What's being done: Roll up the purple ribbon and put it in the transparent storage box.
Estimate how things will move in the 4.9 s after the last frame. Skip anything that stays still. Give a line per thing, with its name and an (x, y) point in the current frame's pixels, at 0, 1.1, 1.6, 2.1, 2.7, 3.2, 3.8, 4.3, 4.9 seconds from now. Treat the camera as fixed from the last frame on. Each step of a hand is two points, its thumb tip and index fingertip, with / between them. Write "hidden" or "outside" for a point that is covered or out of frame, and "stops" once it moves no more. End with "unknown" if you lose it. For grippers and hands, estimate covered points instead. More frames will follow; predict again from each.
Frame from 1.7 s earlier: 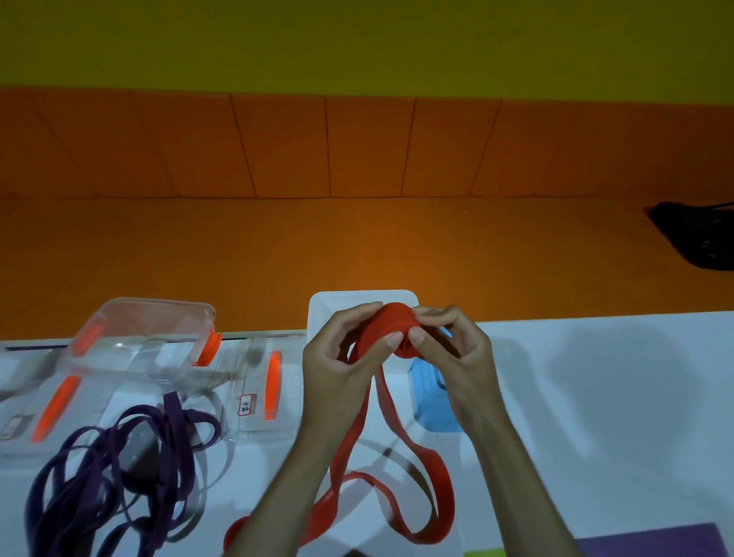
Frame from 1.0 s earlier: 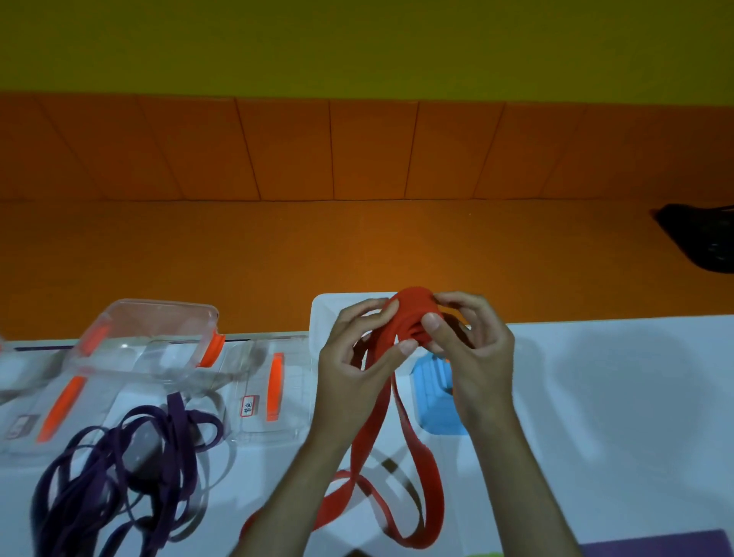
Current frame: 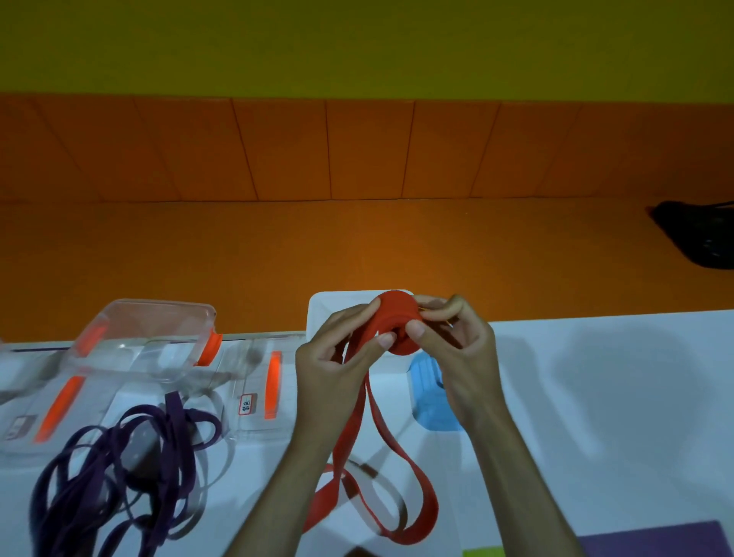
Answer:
red ribbon: (393, 324) (404, 317) (403, 322) (403, 329) (394, 341) (388, 358) (387, 357) (390, 367) (397, 337)
right hand: (409, 319)/(424, 318) (424, 301)/(431, 296) unknown

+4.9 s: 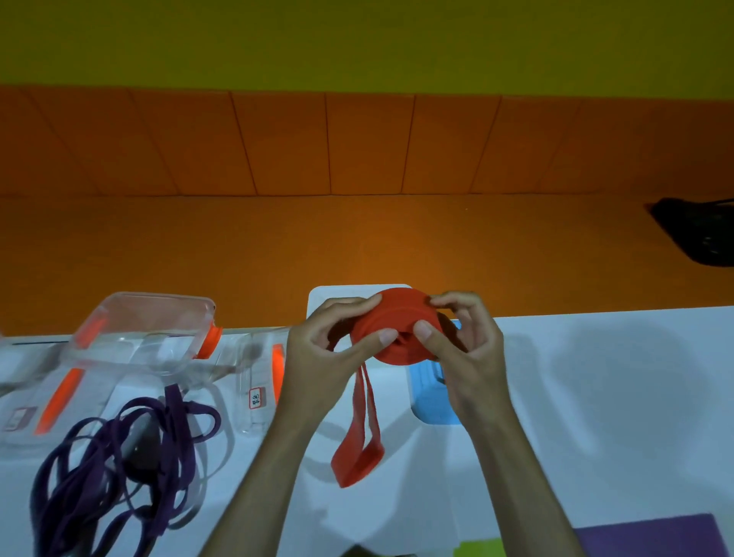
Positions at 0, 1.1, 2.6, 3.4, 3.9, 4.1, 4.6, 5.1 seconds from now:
red ribbon: (397, 327) (416, 324) (379, 328) (306, 361) (272, 392) (274, 402) (291, 402) (294, 407)
left hand: (394, 328)/(376, 290) (403, 329)/(396, 292) (364, 338)/(355, 308) (289, 371)/(284, 339) (261, 400)/(241, 357) (266, 405)/(248, 361) (275, 409)/(267, 362) (278, 397)/(271, 364)
right hand: (417, 322)/(432, 301) (426, 315)/(444, 287) (392, 319)/(413, 303) (328, 354)/(346, 331) (296, 386)/(310, 362) (288, 386)/(316, 360) (309, 381)/(324, 360) (305, 393)/(341, 369)

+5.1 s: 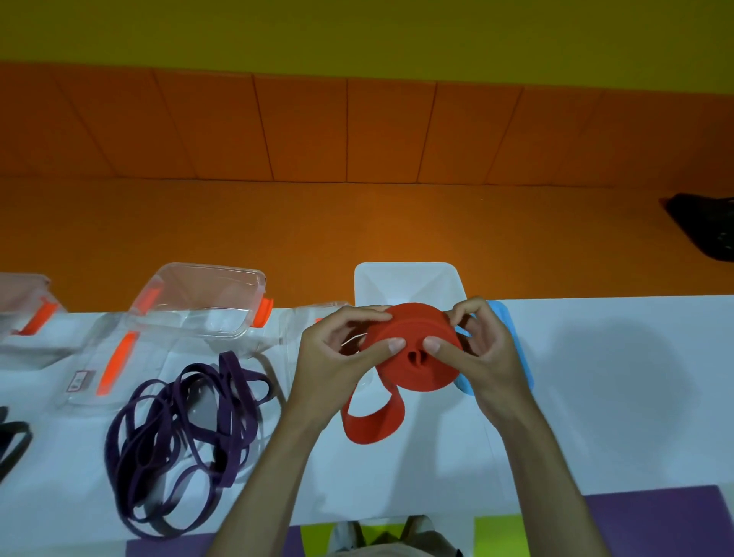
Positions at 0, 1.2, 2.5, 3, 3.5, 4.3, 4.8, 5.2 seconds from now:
red ribbon: (412, 349) (400, 364) (400, 376) (408, 374) (406, 365) (411, 300) (406, 317) (402, 323)
left hand: (399, 338)/(389, 310) (382, 339)/(373, 327) (369, 349)/(363, 338) (366, 374)/(353, 352) (380, 372)/(360, 349) (402, 278)/(392, 275) (400, 299)/(390, 299) (394, 306)/(384, 307)
right hand: (425, 335)/(446, 319) (408, 339)/(419, 321) (409, 350)/(420, 340) (427, 357)/(429, 346) (428, 361)/(434, 346) (428, 296)/(431, 295) (428, 299)/(428, 295) (421, 304)/(428, 304)

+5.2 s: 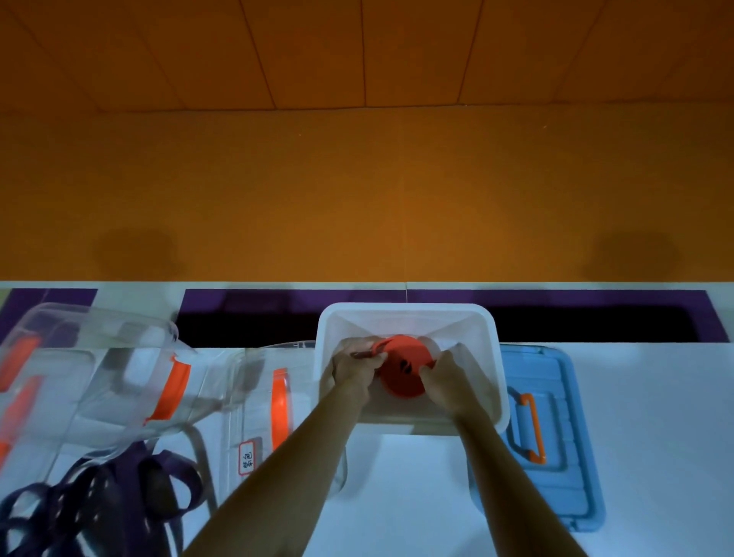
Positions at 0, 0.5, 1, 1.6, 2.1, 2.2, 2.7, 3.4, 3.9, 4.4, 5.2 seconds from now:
purple ribbon: (97, 505) (97, 505) (97, 505) (146, 527) outside outside (125, 550) outside outside outside outside
left hand: (388, 358)/(375, 351) (365, 362)/(372, 343) (231, 507)/(254, 482) outside outside outside outside outside outside outside outside
right hand: (428, 365)/(441, 357) (424, 367)/(433, 352) (313, 503)/(306, 478) outside/(138, 515) outside outside outside outside outside outside outside

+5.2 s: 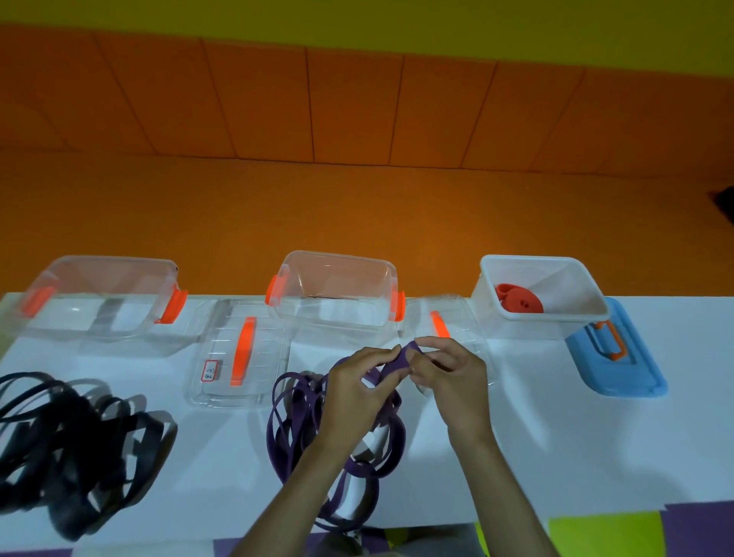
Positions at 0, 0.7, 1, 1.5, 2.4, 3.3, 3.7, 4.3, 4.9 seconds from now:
purple ribbon: (338, 431) (340, 427) (341, 422) (348, 412) (349, 415) (341, 426) (348, 412) (365, 401) (354, 420)
left hand: (404, 369)/(402, 351) (403, 359)/(400, 347) (404, 354)/(402, 343) (413, 344)/(413, 323) (420, 347)/(408, 335) (407, 357)/(404, 341) (410, 339)/(405, 330) (430, 335)/(426, 314) (408, 344)/(402, 331)
right hand: (411, 353)/(415, 343) (413, 346)/(413, 345) (415, 342)/(406, 348) (422, 338)/(408, 338) (424, 335)/(426, 329) (413, 362)/(421, 333) (409, 348)/(418, 318) (432, 329)/(437, 314) (416, 353)/(431, 347)

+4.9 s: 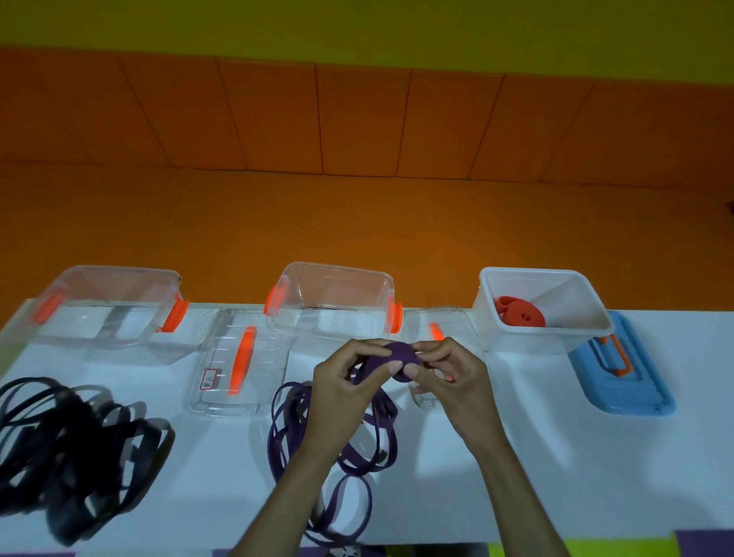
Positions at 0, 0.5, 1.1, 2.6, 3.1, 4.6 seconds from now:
purple ribbon: (337, 434) (332, 441) (340, 425) (346, 402) (337, 426) (335, 424)
left hand: (394, 358)/(387, 346) (378, 377)/(372, 362) (375, 359)/(373, 333) (379, 341)/(370, 313) (361, 367)/(356, 341) (366, 358)/(358, 330)
right hand: (402, 368)/(417, 362) (391, 368)/(411, 365) (393, 349)/(401, 331) (398, 337)/(409, 320) (383, 356)/(399, 335) (376, 357)/(386, 322)

